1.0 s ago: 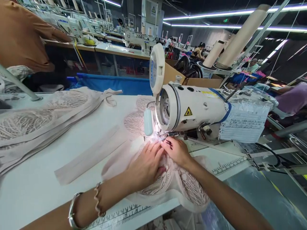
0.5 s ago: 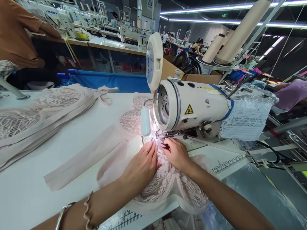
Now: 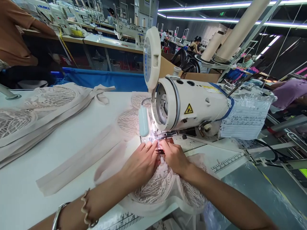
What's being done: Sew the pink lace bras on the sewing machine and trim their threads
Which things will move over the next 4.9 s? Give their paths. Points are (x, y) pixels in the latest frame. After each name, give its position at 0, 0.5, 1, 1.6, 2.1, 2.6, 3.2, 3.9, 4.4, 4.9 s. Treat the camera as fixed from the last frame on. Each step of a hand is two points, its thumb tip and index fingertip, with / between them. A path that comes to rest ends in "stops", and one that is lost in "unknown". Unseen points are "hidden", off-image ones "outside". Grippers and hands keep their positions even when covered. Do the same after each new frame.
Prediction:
pink lace bra: (173, 180) (174, 180) (172, 179) (167, 172) (163, 176) (162, 168) (161, 162) (162, 158) stops
thread snips: (160, 151) (161, 152) (163, 148) (159, 147) (173, 166) (169, 155) (167, 151) (169, 148) (171, 154) (173, 153)
left hand: (158, 157)/(157, 152) (159, 158)/(158, 143) (156, 161)/(160, 152) (144, 151)/(157, 153) (157, 165)/(161, 160) (158, 160)/(159, 157) (158, 160)/(157, 151) (158, 159)/(157, 149) (158, 159)/(158, 148) (157, 156)/(158, 149)
right hand: (162, 146)/(159, 149) (164, 148)/(156, 141) (167, 148)/(162, 144) (164, 143)/(159, 146) (169, 162)/(173, 165) (174, 154)/(159, 143) (170, 148)/(158, 143) (171, 143)/(165, 142) (176, 149)/(160, 146) (174, 146)/(162, 146)

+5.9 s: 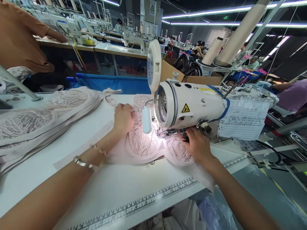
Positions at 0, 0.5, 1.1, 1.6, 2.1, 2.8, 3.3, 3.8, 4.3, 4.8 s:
pink lace bra: (135, 112) (94, 105) (87, 109) (102, 159) outside hidden hidden hidden hidden hidden
thread snips: (185, 138) (150, 174) (126, 129) (153, 154) outside outside outside outside outside outside
left hand: (141, 116)/(137, 113) (55, 76)/(91, 83) (15, 75)/(60, 73) unknown
right hand: (182, 138)/(181, 135) (140, 170)/(144, 188) (127, 117)/(127, 122) (139, 157)/(136, 180) outside outside outside unknown

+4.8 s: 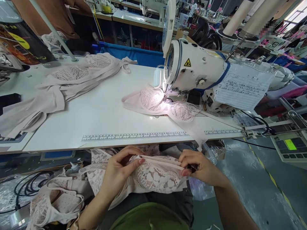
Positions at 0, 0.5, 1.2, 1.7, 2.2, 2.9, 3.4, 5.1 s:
pink lace bra: (153, 174) (155, 170) (163, 173) (177, 173) (184, 171) (184, 171) (183, 172) (143, 167)
thread snips: (192, 168) (191, 159) (199, 162) (197, 164) (207, 154) (206, 150) (187, 151) (167, 160)
left hand: (143, 158)/(142, 158) (139, 155)/(139, 157) (163, 182)/(166, 162) (170, 158)/(167, 168) (173, 159)/(170, 167) (183, 154)/(183, 160) (181, 154)/(180, 163) (124, 164)/(130, 156)
right hand: (179, 173)/(183, 176) (182, 154)/(185, 156) (184, 167)/(188, 170) (182, 174)/(185, 164) (190, 154)/(198, 158) (196, 147)/(191, 155) (184, 154)/(182, 149) (166, 162)/(171, 164)

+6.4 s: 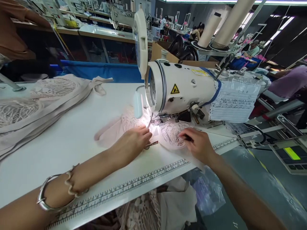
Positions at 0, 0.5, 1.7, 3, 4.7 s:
pink lace bra: (156, 133) (156, 134) (152, 132) (151, 137) (146, 132)
thread snips: (186, 137) (169, 125) (163, 133) (162, 136) (164, 139)
left hand: (156, 141)/(148, 150) (144, 140)/(151, 141) (140, 129)/(150, 129) (140, 130)/(151, 125) (147, 133)/(153, 134)
right hand: (181, 137)/(178, 139) (169, 125)/(166, 124) (168, 131)/(161, 132) (165, 131)/(155, 129) (163, 130)/(155, 133)

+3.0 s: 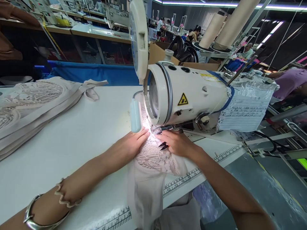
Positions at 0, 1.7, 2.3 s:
pink lace bra: (151, 147) (146, 142) (147, 138)
left hand: (139, 141)/(150, 134) (147, 146)/(154, 145) unknown
right hand: (166, 140)/(155, 139) (164, 140)/(155, 144) (165, 140)/(159, 147)

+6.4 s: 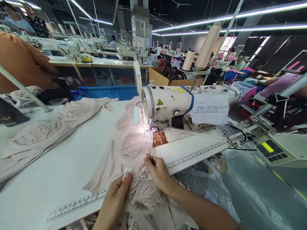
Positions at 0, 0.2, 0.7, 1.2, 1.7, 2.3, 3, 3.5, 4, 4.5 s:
pink lace bra: (138, 167) (138, 172) (141, 166) (137, 177) (132, 179) (141, 168) (162, 148) (161, 154) (164, 158) (163, 158)
thread snips: (152, 160) (151, 165) (146, 165) (144, 174) (137, 179) (153, 166) (164, 136) (161, 131) (158, 138) (159, 138)
left hand: (133, 172)/(135, 182) (141, 170)/(129, 186) (142, 171)/(146, 183) (129, 148)/(129, 160) (122, 152)/(123, 169) (105, 139)/(96, 125) (159, 155)/(157, 140) (153, 147)/(154, 152) (149, 147)/(151, 147) (150, 146)/(152, 139)
right hand: (142, 158)/(149, 168) (138, 167)/(150, 171) (146, 164)/(144, 168) (136, 175)/(148, 180) (133, 176)/(140, 183) (147, 167)/(151, 172) (162, 135)/(162, 136) (158, 132)/(158, 135) (155, 138)/(156, 140) (159, 138)/(152, 134)

